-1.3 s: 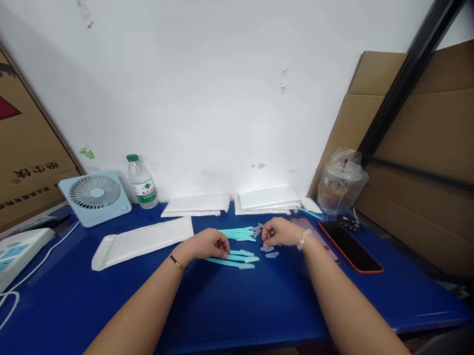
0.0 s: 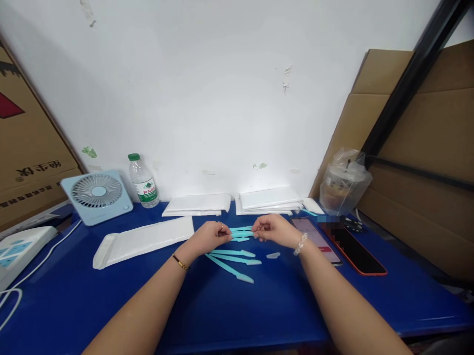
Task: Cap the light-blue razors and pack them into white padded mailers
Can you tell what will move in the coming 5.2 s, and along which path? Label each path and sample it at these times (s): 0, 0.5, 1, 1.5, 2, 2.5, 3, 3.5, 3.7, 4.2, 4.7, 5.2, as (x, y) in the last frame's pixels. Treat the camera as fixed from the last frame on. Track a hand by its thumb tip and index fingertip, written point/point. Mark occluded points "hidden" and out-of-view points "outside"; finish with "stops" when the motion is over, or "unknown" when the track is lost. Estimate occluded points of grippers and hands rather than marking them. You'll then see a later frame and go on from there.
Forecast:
light-blue razor: (238, 234) (231, 253) (231, 253) (231, 253) hidden hidden hidden hidden hidden hidden hidden hidden
light-blue razor: hidden (236, 235) (238, 234) (234, 246) stops
clear plastic razor cap: (250, 234) (247, 246) (247, 246) hidden hidden hidden hidden hidden hidden hidden hidden hidden
clear plastic razor cap: (266, 234) (265, 233) (253, 232) (250, 247) stops
clear plastic razor cap: (273, 255) (273, 255) (273, 255) (270, 255) (259, 229) (257, 226) (249, 229) (253, 242) stops
clear plastic razor cap: hidden hidden hidden hidden hidden hidden hidden (257, 230) (259, 227) (259, 224) (257, 221) (252, 223)
left hand: (234, 237)/(231, 241) (229, 237)/(227, 241) (229, 231)/(228, 235) (231, 237)/(232, 236) (231, 238)/(228, 242) (229, 232)/(227, 234) (234, 236)/(230, 238) (225, 231)/(225, 229) (225, 229)/(225, 230) (226, 225)/(223, 228) (221, 216)/(220, 222) (221, 216)/(220, 223)
right hand: (253, 237)/(253, 235) (272, 236)/(270, 235) (256, 234)/(257, 234) (267, 257)/(265, 249) (259, 228)/(260, 225) (258, 224)/(261, 222) (254, 228)/(257, 226) (261, 235)/(261, 237) (261, 228)/(261, 231) (261, 223)/(261, 226) (261, 225)/(264, 222) (257, 226)/(259, 224)

